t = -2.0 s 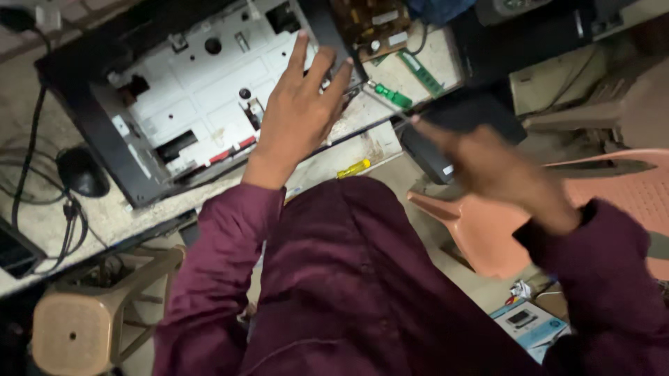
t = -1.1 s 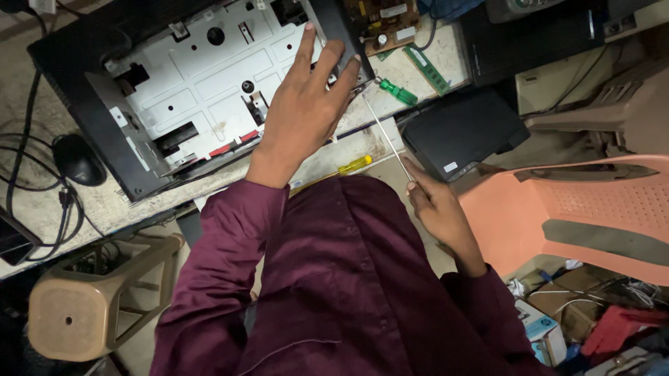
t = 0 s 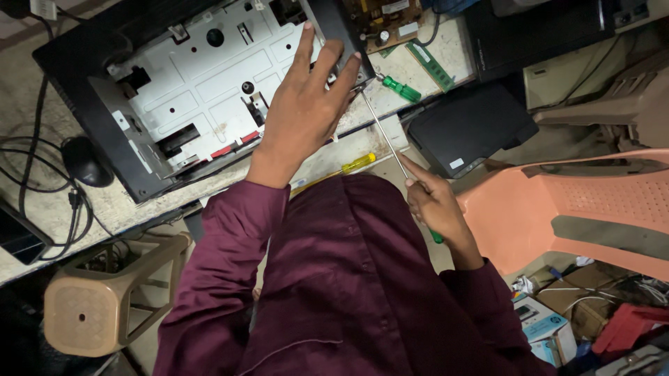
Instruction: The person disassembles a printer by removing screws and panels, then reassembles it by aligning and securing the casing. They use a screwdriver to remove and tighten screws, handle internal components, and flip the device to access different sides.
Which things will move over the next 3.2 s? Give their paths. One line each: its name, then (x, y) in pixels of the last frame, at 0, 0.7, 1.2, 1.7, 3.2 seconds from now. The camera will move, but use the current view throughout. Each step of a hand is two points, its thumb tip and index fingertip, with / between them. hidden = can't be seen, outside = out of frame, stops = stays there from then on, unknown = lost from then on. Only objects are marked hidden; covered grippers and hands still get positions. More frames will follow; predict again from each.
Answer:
left hand: (349, 90)/(356, 58) (348, 93)/(363, 44) (349, 93)/(363, 46) (348, 92)/(361, 49) (338, 92)/(369, 53)
right hand: (407, 186)/(399, 151) (406, 187)/(400, 155) (407, 188)/(400, 154) (407, 187)/(400, 155) (394, 170)/(375, 153)

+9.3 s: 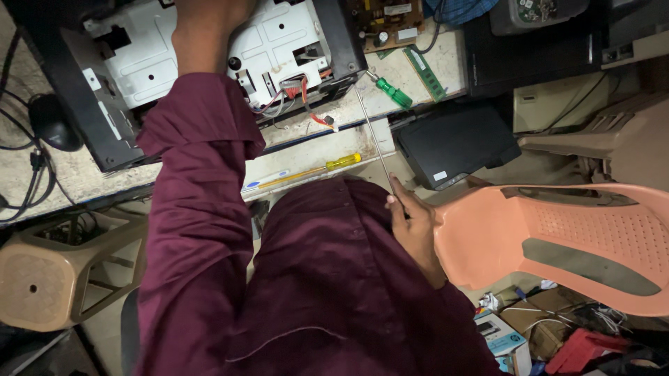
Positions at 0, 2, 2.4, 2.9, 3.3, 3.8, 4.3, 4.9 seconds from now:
black printer: hidden (189, 56) (189, 56) (189, 56) (202, 61) (202, 73) (188, 54) (237, 114)
long green-handled screwdriver: (386, 173) (402, 147) (393, 146) (413, 56) (397, 42) (383, 29) outside (395, 72)
right hand: (390, 196)/(393, 172) (408, 179)/(396, 179) (400, 189)/(390, 171) (374, 105)/(372, 101) (353, 106)/(353, 86) (355, 80)/(352, 59) (315, 20)/outside (368, 135)/(380, 133)

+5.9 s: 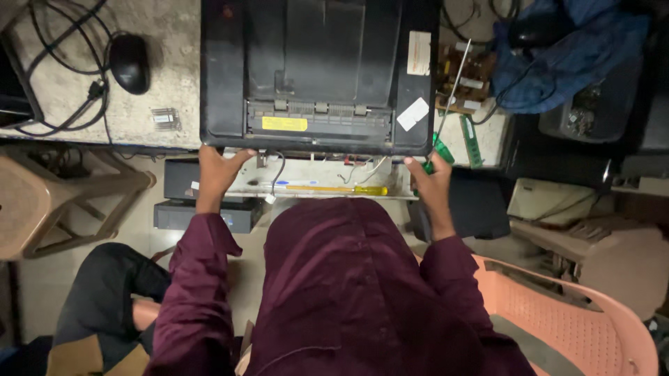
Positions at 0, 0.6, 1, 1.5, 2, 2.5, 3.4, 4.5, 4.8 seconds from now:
black printer: (318, 71) (320, 72) (325, 71) (319, 69) (319, 72) (315, 81) (322, 88) stops
long green-handled screwdriver: (443, 120) (491, 113) (468, 113) (464, 111) (470, 120) (388, 216) (364, 186) (355, 198) (360, 191)
left hand: (254, 151)/(241, 134) (288, 163)/(283, 144) (329, 163)/(334, 142) (318, 159)/(327, 141) (324, 159)/(337, 137) (318, 153)/(327, 141) (325, 154)/(332, 139) stops
right hand: (407, 159)/(409, 154) (446, 161)/(453, 163) (430, 156)/(440, 158) (428, 157)/(438, 160) (429, 155)/(437, 161) (392, 221)/(393, 226) (362, 179)/(359, 183) (355, 195)/(355, 202) (357, 183)/(357, 190)

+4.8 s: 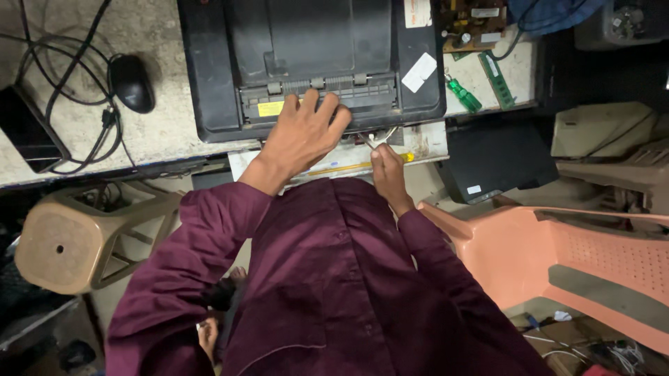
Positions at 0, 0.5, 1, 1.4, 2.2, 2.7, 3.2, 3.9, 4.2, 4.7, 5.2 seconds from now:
black printer: (311, 54) (316, 56) (312, 57) (327, 55) (333, 59) (331, 58) (332, 58) (327, 50) stops
long green-handled screwdriver: (380, 159) (376, 168) (388, 159) (383, 178) (356, 169) (354, 171) (354, 164) (351, 160) (351, 166) (349, 166) (352, 162)
left hand: (334, 124)/(337, 110) (306, 139)/(303, 112) (302, 134)/(309, 115) (326, 119)/(331, 100) (319, 129)/(312, 106) (317, 130)/(312, 106) (318, 130)/(312, 106) (281, 144)/(275, 91) (281, 146)/(275, 92) (279, 146)/(273, 91) (314, 141)/(319, 113)
right hand: (375, 151)/(378, 159) (376, 168)/(376, 175) (384, 158)/(385, 166) (382, 178)/(386, 186) (355, 167)/(357, 175) (355, 170)/(357, 179) (351, 157)/(353, 168) (350, 155)/(354, 169) (351, 164)/(354, 176) (348, 165)/(349, 176) (346, 158)/(344, 160)

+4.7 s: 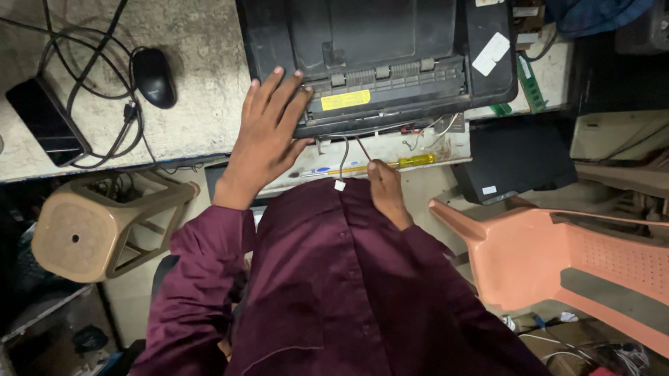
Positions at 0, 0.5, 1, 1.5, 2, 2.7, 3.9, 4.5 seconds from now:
black printer: (376, 52) (382, 53) (373, 55) (372, 61) (370, 60) (369, 60) (418, 12) (418, 12)
long green-handled screwdriver: (372, 164) (375, 159) (398, 192) (417, 135) (415, 134) (407, 140) outside outside
left hand: (310, 144)/(310, 88) (349, 141)/(357, 112) (346, 136)/(359, 110) (349, 135)/(357, 109) (349, 133)/(357, 115) (349, 138)/(358, 120) (353, 156)/(343, 143) (298, 139)/(292, 133)
right hand: (372, 163)/(372, 173) (369, 155)/(367, 157) (388, 181)/(396, 188) (376, 132)/(369, 140) (373, 138)/(371, 142) (380, 157)/(380, 171) outside outside

